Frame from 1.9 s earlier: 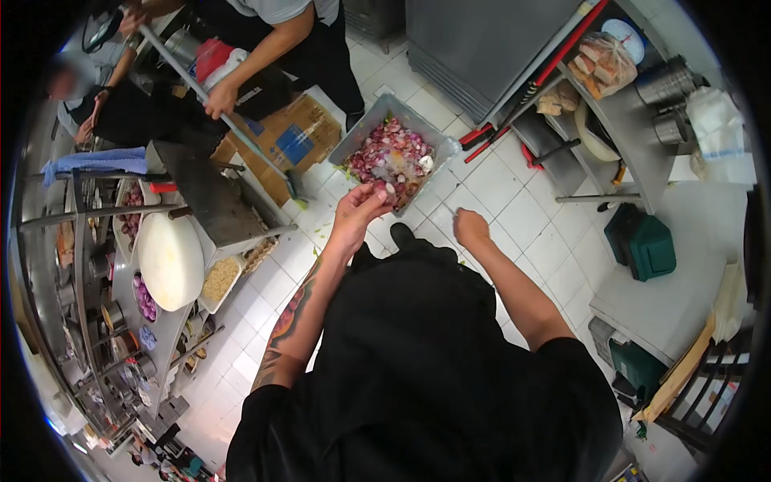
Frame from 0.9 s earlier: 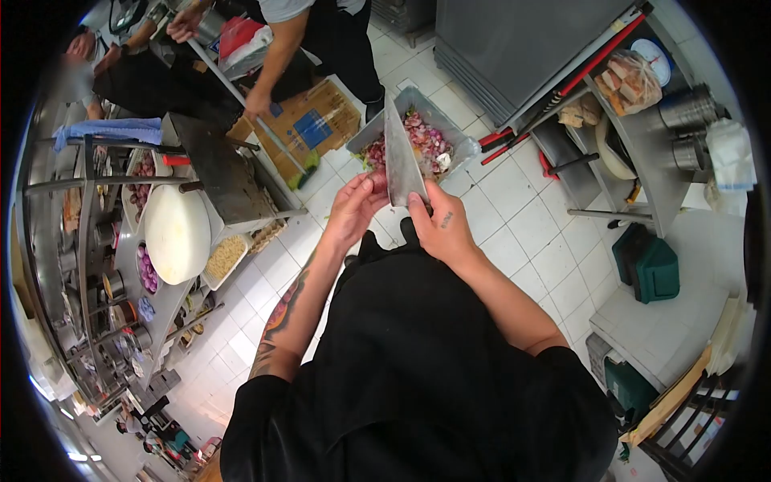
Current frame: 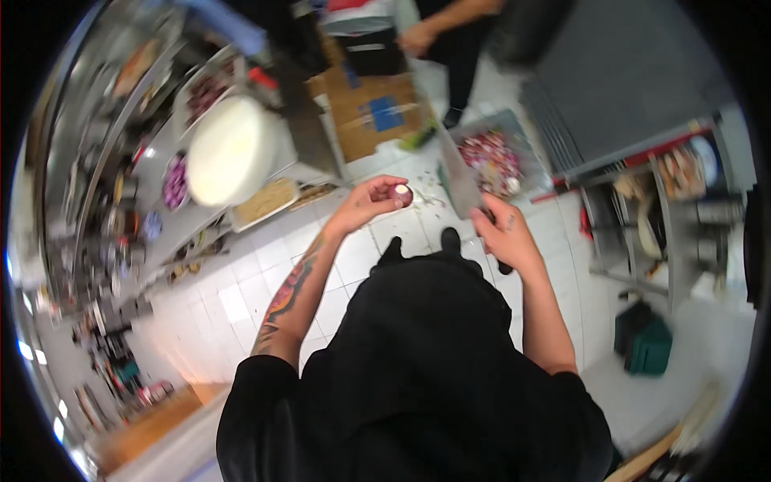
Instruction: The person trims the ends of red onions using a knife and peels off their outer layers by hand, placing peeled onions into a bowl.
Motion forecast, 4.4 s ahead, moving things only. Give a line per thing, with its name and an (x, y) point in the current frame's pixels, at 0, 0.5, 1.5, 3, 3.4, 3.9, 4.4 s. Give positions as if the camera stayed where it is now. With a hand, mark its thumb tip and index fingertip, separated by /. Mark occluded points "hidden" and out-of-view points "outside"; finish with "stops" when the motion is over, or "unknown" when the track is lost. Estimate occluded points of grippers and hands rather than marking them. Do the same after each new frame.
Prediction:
chef's knife with dark handle: (464, 193) (264, 216) (169, 165) stops
small red onion: (402, 194) (251, 268) (164, 178) (198, 150) (190, 153) (188, 158) (187, 161)
left hand: (400, 200)/(406, 181) (240, 272)/(249, 258) (163, 185)/(168, 160) (196, 155)/(200, 139) (186, 158)/(189, 140) (180, 159)/(191, 148) (179, 159)/(194, 149)
right hand: (474, 210)/(474, 214) (283, 240)/(277, 216) (165, 176)/(165, 171) (201, 144)/(204, 144) (195, 149)/(198, 150) (187, 152)/(193, 155) (189, 151)/(192, 153)

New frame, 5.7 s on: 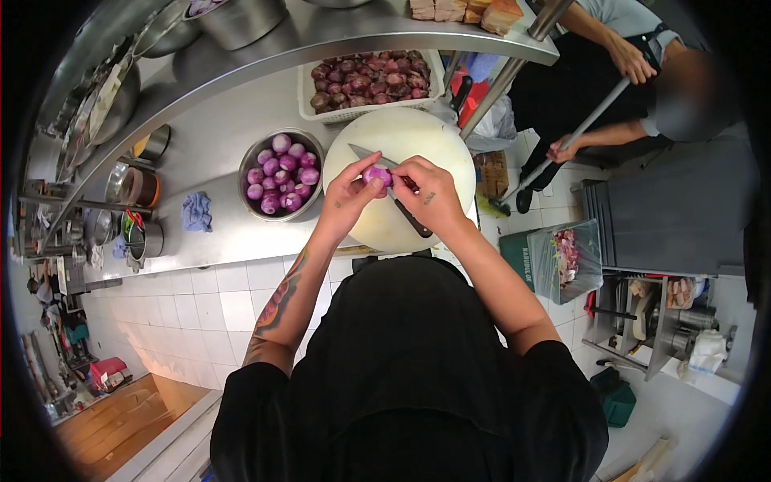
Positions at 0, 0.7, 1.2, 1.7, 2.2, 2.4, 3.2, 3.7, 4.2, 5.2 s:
chef's knife with dark handle: (392, 193) (392, 193) (392, 193) (392, 193) (392, 193) (392, 193) (392, 193) (392, 193) (392, 193) (426, 183)
small red onion: (377, 178) (374, 170) (380, 176) (373, 174) (366, 177) (364, 188) (366, 215) hidden hidden hidden
purple onion peel: hidden (397, 184) (404, 179) (402, 176) (406, 178) (427, 193) hidden hidden hidden hidden
left hand: (380, 176)/(379, 153) (367, 168)/(371, 150) (370, 172)/(376, 158) (360, 165)/(375, 155) (349, 166)/(369, 156) (350, 175)/(375, 167) (354, 186)/(385, 195) (257, 185)/(257, 175) (298, 182)/(281, 164) (319, 205)/(302, 191)
right hand: (397, 177)/(394, 170) (395, 165)/(393, 161) (403, 161)/(401, 165) (397, 163)/(395, 167) (413, 159)/(405, 165) (429, 180)/(418, 171) (559, 266)/(561, 269) (509, 271)/(505, 270) (446, 208)/(444, 197) (435, 205)/(436, 190)

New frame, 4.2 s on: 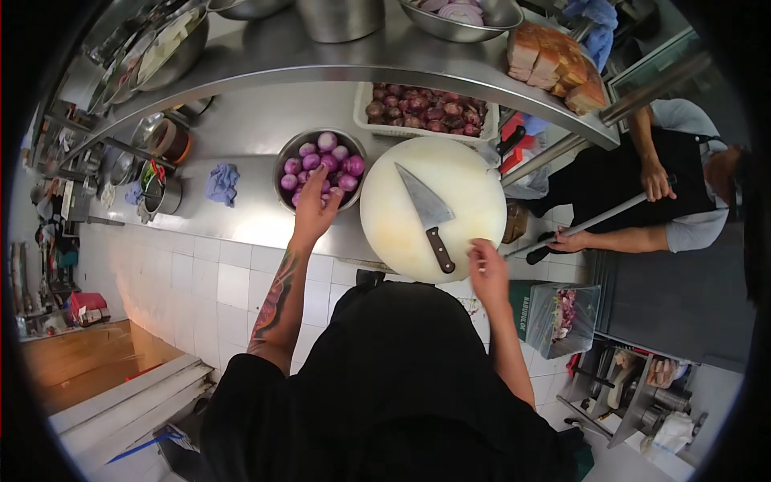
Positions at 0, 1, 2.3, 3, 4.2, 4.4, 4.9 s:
chef's knife with dark handle: (429, 214) (459, 221) (479, 218) (484, 219) stops
left hand: (339, 187)/(326, 164) (351, 214)/(338, 196) (415, 141)/(420, 118) (418, 91)/(425, 84) (417, 126)/(424, 131) (409, 124)/(411, 123) (366, 95)/(372, 88)

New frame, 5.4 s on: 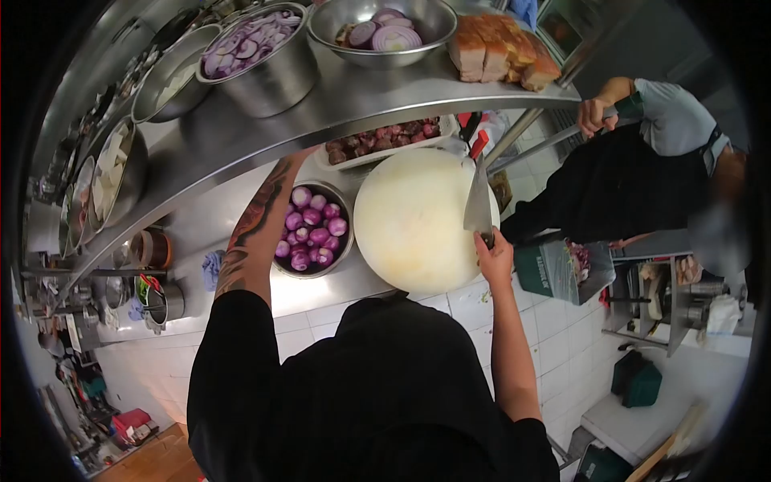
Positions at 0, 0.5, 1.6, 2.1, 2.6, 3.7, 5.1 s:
chef's knife with dark handle: (478, 210) (479, 209) (477, 245) (521, 326) (573, 347) (585, 383) (453, 385)
small red onion: hidden hidden (438, 249) (487, 321) (545, 342) (575, 357) (442, 382)
left hand: (326, 147)/(332, 131) (332, 147)/(341, 126) (437, 253)/(430, 233) (490, 323)/(483, 302) (547, 345)/(539, 330) (577, 361)/(575, 346) (444, 387)/(438, 377)
right hand: (477, 232)/(481, 235) (477, 232)/(481, 233) (487, 264)/(482, 251) (528, 343)/(527, 333) (575, 359)/(578, 349) (585, 387)/(586, 381) (475, 385)/(469, 376)

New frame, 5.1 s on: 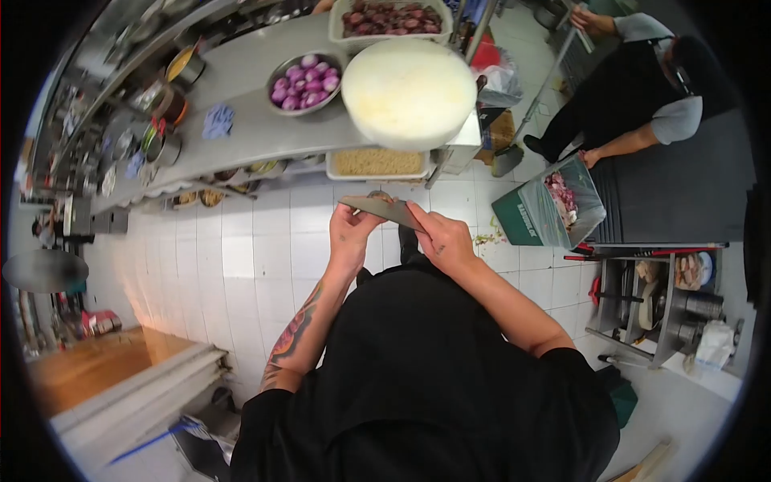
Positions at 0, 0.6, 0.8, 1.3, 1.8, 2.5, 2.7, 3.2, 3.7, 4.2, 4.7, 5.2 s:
chef's knife with dark handle: (392, 212) (413, 136) (411, 118) (441, 96) (475, 103) (421, 90) (420, 86) (471, 99) (513, 139) (474, 66) (451, 60) (424, 63)
small red onion: (378, 200) (404, 133) (405, 118) (435, 96) (464, 103) (416, 97) (416, 93) (465, 99) (497, 104) (449, 68) (428, 73) (407, 84)
left hand: (379, 206)/(376, 195) (403, 134)/(400, 128) (402, 118)/(404, 111) (436, 96)/(436, 92) (467, 101)/(460, 100) (415, 93)/(411, 94) (415, 89)/(411, 90) (466, 99)/(461, 95) (501, 107)/(494, 102) (439, 58)/(454, 70) (419, 67)/(434, 70) (403, 88)/(411, 79)
right hand: (420, 228)/(410, 199) (435, 162)/(434, 134) (431, 147)/(435, 122) (454, 124)/(460, 104) (493, 124)/(491, 107) (434, 114)/(438, 103) (428, 111)/(435, 101) (478, 128)/(485, 114) (517, 158)/(518, 151) (475, 84)/(478, 93) (455, 75)/(457, 86) (435, 77)/(442, 85)

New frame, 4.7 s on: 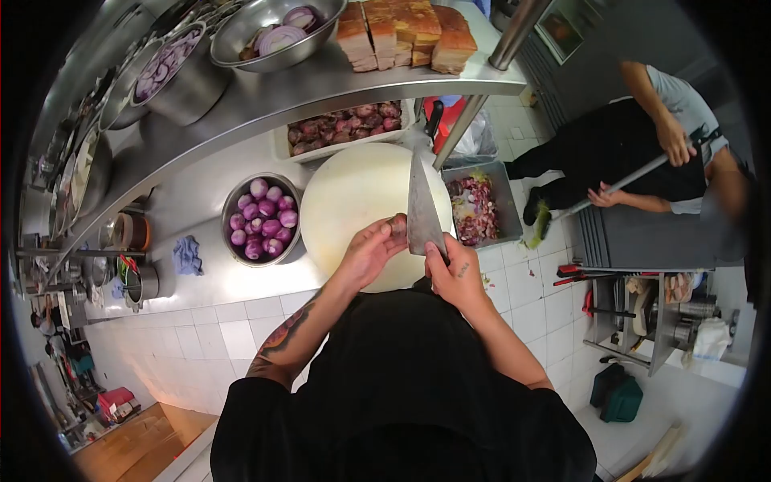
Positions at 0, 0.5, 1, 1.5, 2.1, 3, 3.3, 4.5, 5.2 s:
chef's knife with dark handle: (423, 219) (390, 225) (387, 200) (398, 207) stops
small red onion: (396, 227) (374, 239) (367, 217) (391, 219) (407, 207) (461, 193) (451, 197) (441, 202) (459, 196)
left hand: (385, 224)/(403, 214) (370, 249)/(377, 227) (364, 226)/(365, 198) (388, 229)/(391, 201) (402, 212)/(406, 189) (463, 199)/(465, 171) (454, 204)/(455, 174) (440, 207)/(443, 181) (453, 188)/(464, 179)
right hand: (428, 243)/(432, 254) (405, 245)/(415, 250) (398, 222)/(398, 204) (408, 227)/(408, 219) (433, 205)/(432, 201) (479, 197)/(480, 185) (468, 200)/(466, 192) (457, 203)/(459, 201) (502, 189)/(504, 181)

